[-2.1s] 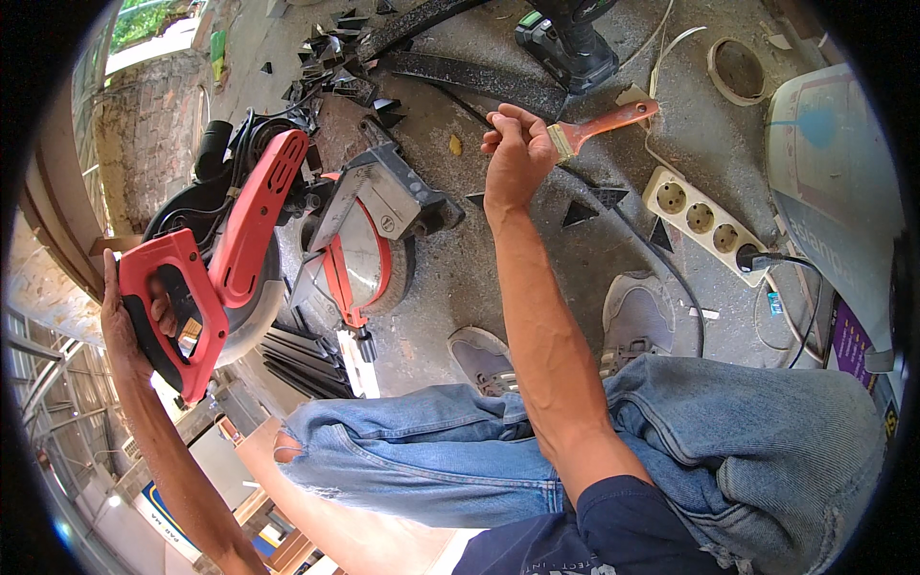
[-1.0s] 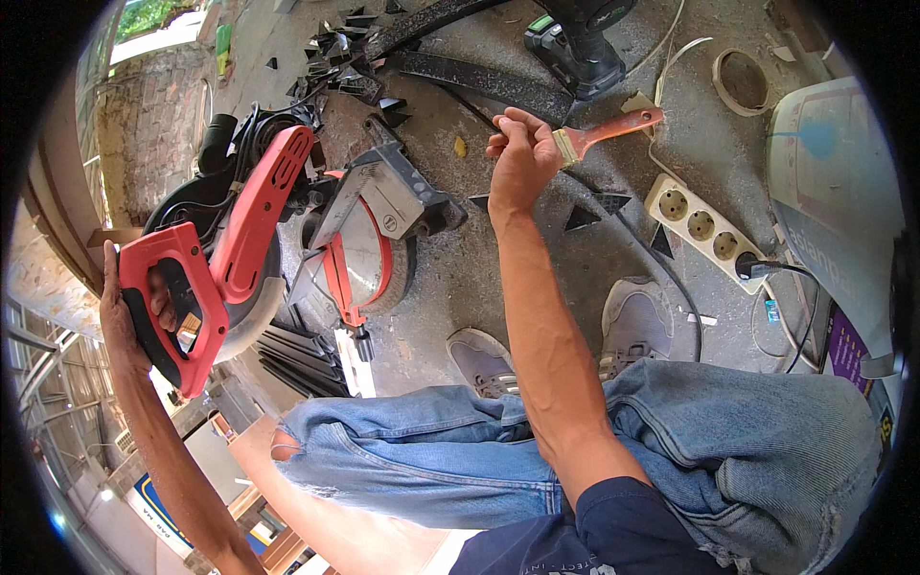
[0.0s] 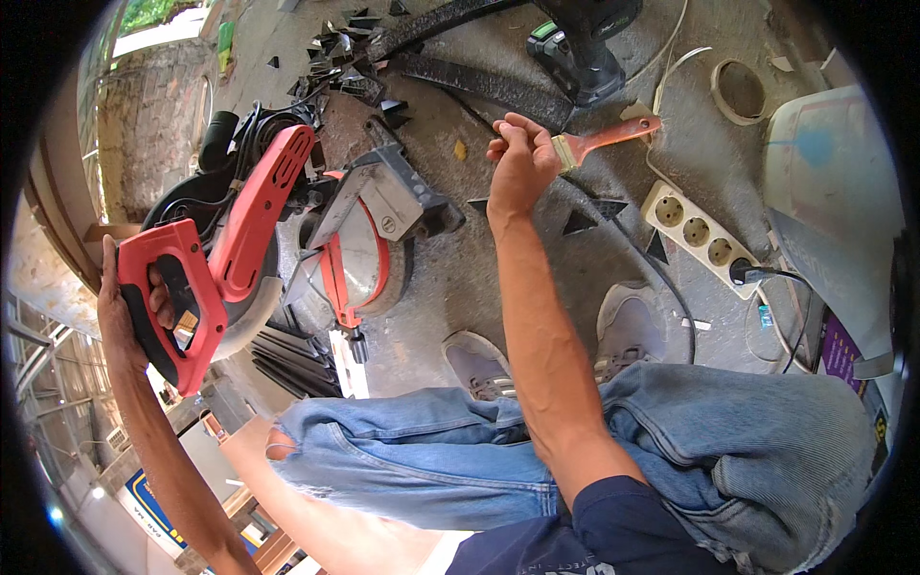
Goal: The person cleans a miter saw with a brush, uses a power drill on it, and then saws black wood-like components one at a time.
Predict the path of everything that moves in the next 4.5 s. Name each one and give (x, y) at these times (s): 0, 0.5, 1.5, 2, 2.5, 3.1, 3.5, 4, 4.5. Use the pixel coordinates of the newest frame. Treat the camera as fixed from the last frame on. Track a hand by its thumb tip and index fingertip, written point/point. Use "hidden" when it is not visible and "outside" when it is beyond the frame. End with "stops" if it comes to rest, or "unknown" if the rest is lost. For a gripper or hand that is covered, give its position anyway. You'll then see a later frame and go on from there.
red-handled paintbrush: (592, 142) (585, 143) (561, 131) (443, 169) (385, 307) (393, 271) (368, 221) (352, 229) (415, 272)
red and black miter saw: (276, 231) (278, 240) (219, 286) (220, 281) (213, 278) (214, 298) stops
left hand: (106, 241)/(146, 276) (110, 234)/(149, 268) (121, 207)/(167, 215) (118, 189)/(168, 224) (116, 209)/(173, 205) (109, 241)/(164, 225) (108, 241)/(162, 228) (105, 240)/(160, 230) (103, 248)/(157, 235)
right hand: (508, 122)/(509, 117) (555, 117)/(563, 114) (572, 112)/(584, 118) (449, 153)/(449, 158) (384, 303)/(379, 301) (401, 292)/(400, 283) (369, 236)/(377, 241) (346, 248)/(367, 253) (405, 264)/(409, 265)

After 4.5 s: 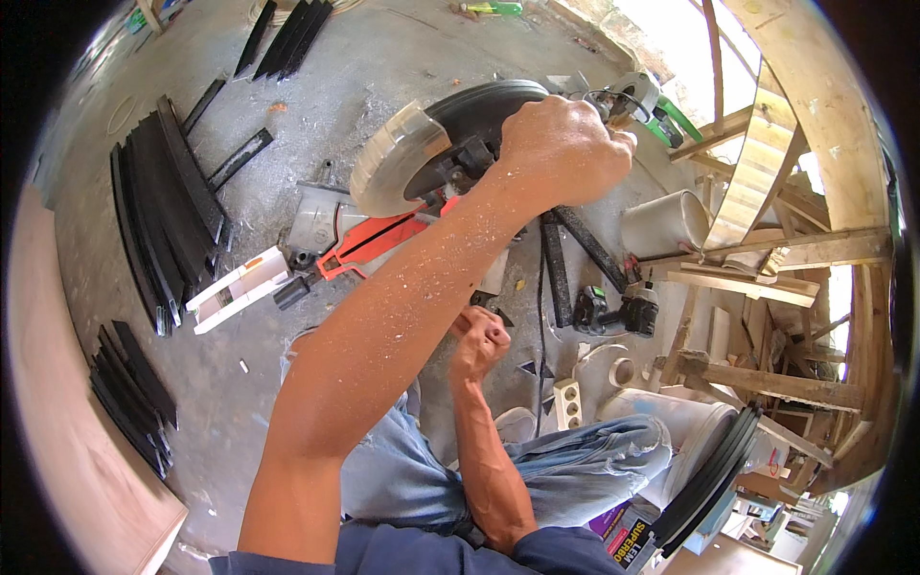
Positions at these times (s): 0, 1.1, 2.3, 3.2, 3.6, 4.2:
red-handled paintbrush: (467, 318) hidden (311, 290) (329, 202) (322, 202) (303, 213)
red and black miter saw: (451, 172) (451, 180) (450, 192) (448, 191) (452, 190) (440, 194)
left hand: (631, 141)/(573, 155) (633, 145)/(575, 160) (644, 190)/(633, 177) (649, 194)/(638, 182) (654, 194)/(645, 179) (637, 194)/(628, 182)
right hand: (471, 309)/(462, 308) (435, 340)/(433, 335) (362, 287)/(357, 286) (323, 188)/(325, 199) (311, 196)/(328, 195) (295, 258)/(297, 241)

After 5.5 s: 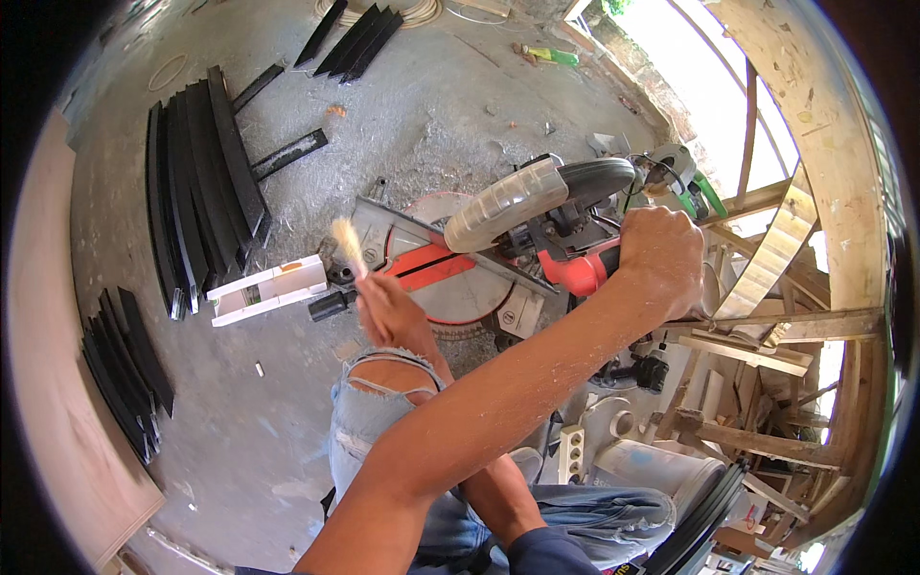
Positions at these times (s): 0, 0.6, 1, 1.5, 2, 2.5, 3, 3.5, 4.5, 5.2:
red-handled paintbrush: (356, 266) (590, 367) (686, 495) (521, 468) stops
red and black miter saw: (510, 244) (546, 261) (595, 270) (563, 271) (569, 276) (549, 269) (553, 270) (542, 274) (503, 239) (515, 250)
black and green cordless drill: (635, 375) (635, 375) (635, 375) (635, 375) (641, 380) (735, 574) outside outside outside outside
left hand: (695, 265)/(668, 261) (667, 227)/(619, 217) (642, 230)/(608, 246) (590, 209)/(558, 212) (590, 213)/(564, 232) (565, 195)/(546, 209) (550, 214)/(538, 213) (531, 223)/(514, 221) (480, 171)/(469, 172) (469, 221)/(460, 205)
right hand: (375, 310)/(373, 287) (591, 380)/(587, 373) (691, 522)/(680, 513) (558, 431)/(563, 440) (606, 351)/(614, 351) (676, 535)/(687, 527) outside outside outside (727, 552)/(730, 551)

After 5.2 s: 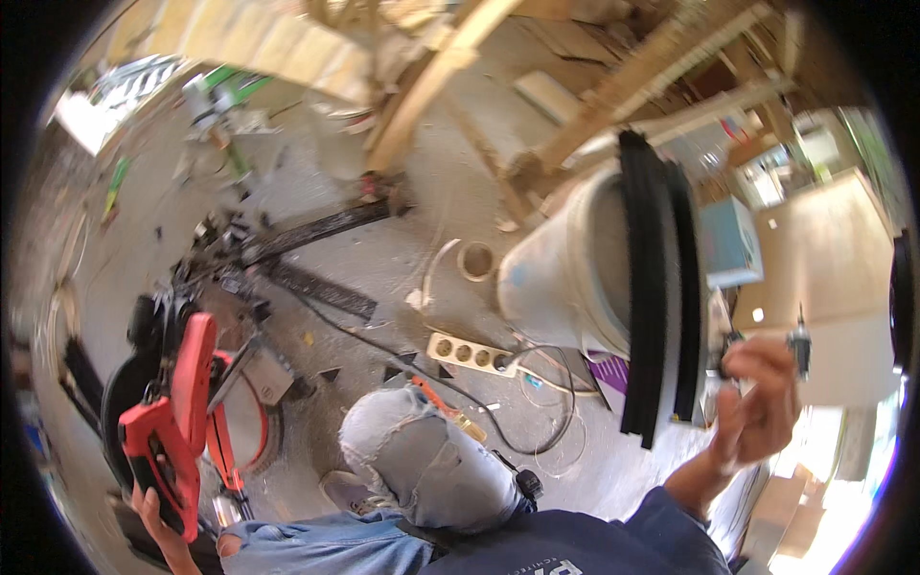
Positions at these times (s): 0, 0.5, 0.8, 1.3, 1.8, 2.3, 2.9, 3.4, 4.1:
red and black miter saw: (187, 402) (150, 440) (156, 452) (175, 444) (201, 422) (199, 422) (205, 413) (176, 447) (175, 430)
black mitered strip: hidden hidden hidden hidden hidden outside outside outside (180, 425)
left hand: (147, 489)/(149, 457) (199, 478)/(187, 462) (209, 474)/(195, 452) (198, 496)/(197, 474) outside outside outside outside (185, 446)/(184, 439)
right hand: (725, 385)/(738, 359) (221, 434)/(209, 408) (155, 415)/(164, 402) (171, 382)/(190, 388) (176, 385)/(193, 392) (170, 383)/(191, 386) (193, 378)/(204, 385) (167, 422)/(184, 416) (172, 396)/(185, 372)

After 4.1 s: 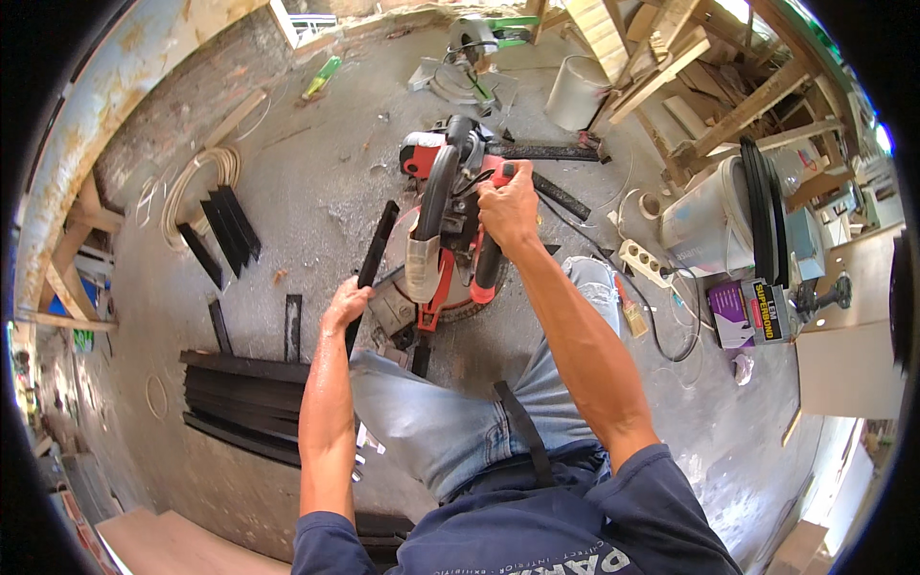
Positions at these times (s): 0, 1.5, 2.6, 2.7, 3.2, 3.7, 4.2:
red and black miter saw: (448, 223) (466, 217) (470, 233) (470, 235) (465, 242) stops
black mitered strip: (368, 273) (415, 341) (410, 328) (409, 326) (411, 328) (408, 319) (408, 319)
small white open box: (379, 419) (379, 419) (379, 419) (379, 419) (379, 419) (379, 419) (386, 393)
left hand: (370, 291)/(365, 289) (427, 359)/(405, 338) (432, 332)/(427, 313) (430, 329)/(427, 316) (439, 329)/(430, 315) (373, 370)/(359, 371) (389, 416)/(363, 396)
right hand: (485, 182)/(505, 170) (521, 143)/(528, 134) (537, 169)/(539, 159) (541, 192)/(543, 170) (537, 251)/(548, 220) (533, 267)/(544, 237) (529, 238)/(539, 208)

